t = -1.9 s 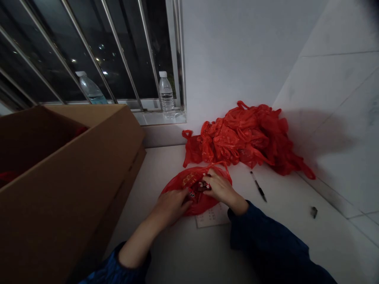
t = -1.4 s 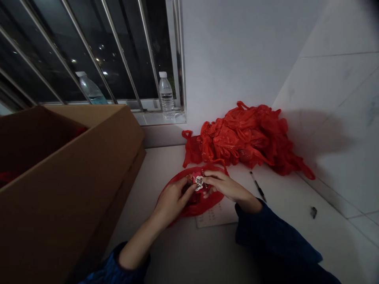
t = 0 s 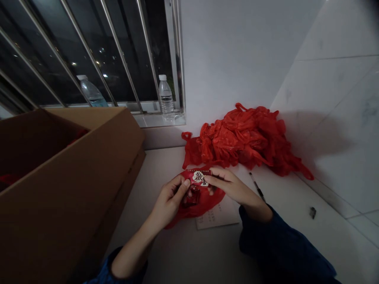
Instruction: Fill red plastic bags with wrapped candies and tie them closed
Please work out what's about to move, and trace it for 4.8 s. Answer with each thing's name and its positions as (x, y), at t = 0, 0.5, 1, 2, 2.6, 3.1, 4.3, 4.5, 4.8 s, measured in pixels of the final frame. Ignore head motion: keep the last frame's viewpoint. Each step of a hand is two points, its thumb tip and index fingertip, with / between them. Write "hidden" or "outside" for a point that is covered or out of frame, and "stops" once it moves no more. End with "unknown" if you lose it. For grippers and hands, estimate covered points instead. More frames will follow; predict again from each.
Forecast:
red plastic bag with candies: (197, 197) (197, 197) (197, 197) (197, 197) (195, 192) (200, 185) (220, 201) (217, 200) (209, 205)
pink candy with white label: (198, 177) (194, 187) (187, 184) (187, 184) (187, 184) hidden hidden hidden hidden
left hand: (192, 182)/(190, 195) (190, 186)/(188, 194) (188, 193)/(188, 195) (192, 187)/(190, 199) (168, 198)/(162, 191) (156, 175)/(154, 170) (221, 182)/(209, 153) (208, 176)/(211, 161) (200, 166)/(205, 158)
right hand: (205, 178)/(204, 185) (207, 183)/(209, 190) (208, 182)/(208, 180) (200, 178)/(208, 188) (223, 164)/(227, 160) (253, 149)/(250, 152) (224, 155)/(216, 156) (224, 158)/(214, 163) (218, 176)/(212, 179)

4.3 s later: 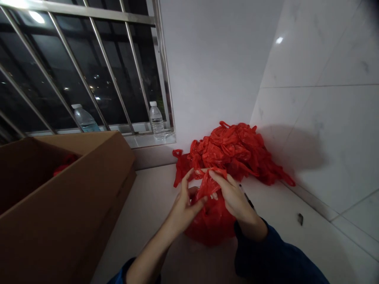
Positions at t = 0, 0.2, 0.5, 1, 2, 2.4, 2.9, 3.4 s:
red plastic bag with candies: (210, 218) (206, 217) (199, 223) (191, 226) (196, 204) (199, 216) (198, 215) (218, 212)
left hand: (209, 198)/(197, 171) (197, 193)/(201, 178) (189, 184)/(194, 175) (188, 183)/(188, 181) (193, 186)/(195, 188) (196, 208)/(196, 193) (196, 208)/(197, 199) (231, 199)/(223, 186)
right hand: (209, 171)/(203, 173) (209, 174)/(202, 179) (207, 193)/(201, 196) (208, 194)/(209, 196) (198, 205)/(199, 185) (198, 212)/(197, 193) (197, 213)/(196, 198) (222, 180)/(221, 183)

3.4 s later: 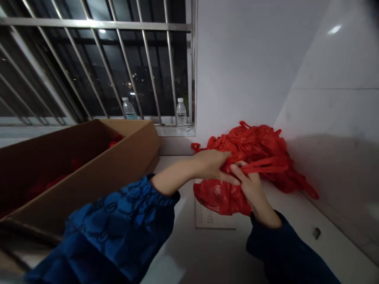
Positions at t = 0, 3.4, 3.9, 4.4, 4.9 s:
red plastic bag with candies: (224, 189) (118, 138) stops
red plastic bag with candies: hidden (241, 149) (203, 197) (207, 193) (201, 195)
left hand: (237, 182)/(232, 172) (179, 209)/(186, 207) (202, 180)/(204, 183) (194, 183)/(192, 168) (182, 184)/(187, 175)
right hand: (232, 168)/(231, 171) (245, 137)/(241, 135) (219, 182)/(215, 181) (232, 189)/(233, 175) (203, 197)/(207, 206)

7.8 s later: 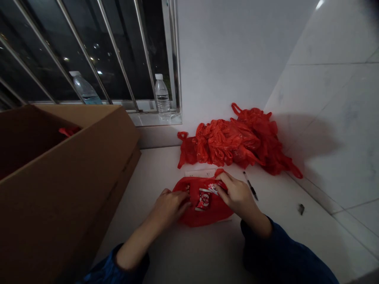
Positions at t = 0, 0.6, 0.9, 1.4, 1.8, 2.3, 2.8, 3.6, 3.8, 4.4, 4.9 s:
red candy packet with white ends: (203, 200) (203, 198) (196, 193) (198, 187) (198, 187) (207, 184) (226, 188) hidden hidden hidden hidden
left hand: (189, 202)/(192, 199) (194, 210)/(194, 207) (197, 197)/(196, 186) (192, 185)/(188, 194) (196, 191)/(197, 196) (185, 185)/(186, 191) (184, 201)/(183, 180) (175, 203)/(188, 183) (178, 200)/(187, 179) (191, 201)/(185, 194) (185, 186)/(188, 191)
right hand: (217, 184)/(216, 183) (202, 200)/(205, 191) (203, 197)/(200, 177) (201, 196)/(196, 188) (207, 187)/(201, 198) (213, 185)/(218, 197) (200, 195)/(201, 199) (208, 183)/(212, 185) (209, 183)/(213, 186) (206, 194)/(204, 192) (208, 184)/(207, 195)

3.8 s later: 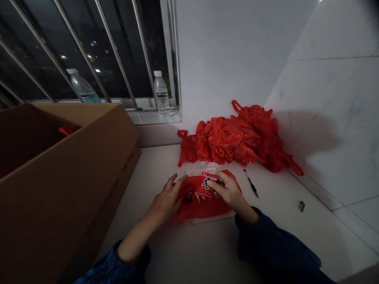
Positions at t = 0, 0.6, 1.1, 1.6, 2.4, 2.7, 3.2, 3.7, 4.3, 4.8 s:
red plastic bag with candies: (205, 199) (206, 196) (206, 195) (206, 195) (206, 195) (206, 195) (205, 195) (205, 199) (210, 192) (204, 184)
pink candy with white label: hidden hidden (196, 189) (203, 195) (200, 189) (210, 180) (222, 188) (213, 186) hidden hidden
left hand: (179, 198)/(187, 178) (192, 199)/(185, 192) (185, 184)/(188, 189) (197, 195)/(193, 202) (192, 187)/(191, 194) (184, 192)/(183, 181) (177, 197)/(179, 180) (179, 183)/(181, 170) (144, 157)/(139, 150) (177, 144)/(182, 145)
right hand: (209, 181)/(214, 184) (206, 192)/(205, 190) (208, 182)/(207, 193) (211, 181)/(210, 193) (207, 188)/(205, 187) (220, 179)/(215, 177) (230, 178)/(226, 178) (221, 183)/(225, 184) (265, 138)/(257, 140) (218, 163)/(221, 135)

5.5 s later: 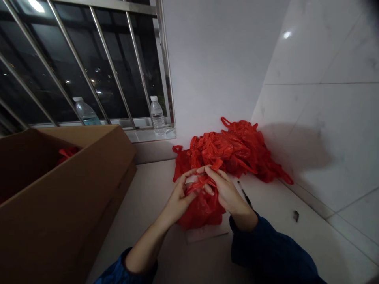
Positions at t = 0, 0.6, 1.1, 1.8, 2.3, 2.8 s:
red plastic bag with candies: (201, 204) (193, 210) (192, 208) (190, 211) (189, 216) (189, 217)
left hand: (201, 189)/(197, 172) (190, 180)/(198, 178) (182, 176)/(182, 173) (171, 191)/(168, 179) (188, 209)/(185, 194) (190, 211)/(187, 196)
right hand: (206, 168)/(197, 171) (199, 185)/(199, 188) (207, 191)/(214, 195) (211, 218)/(206, 185) (187, 219)/(190, 189) (187, 220)/(189, 194)

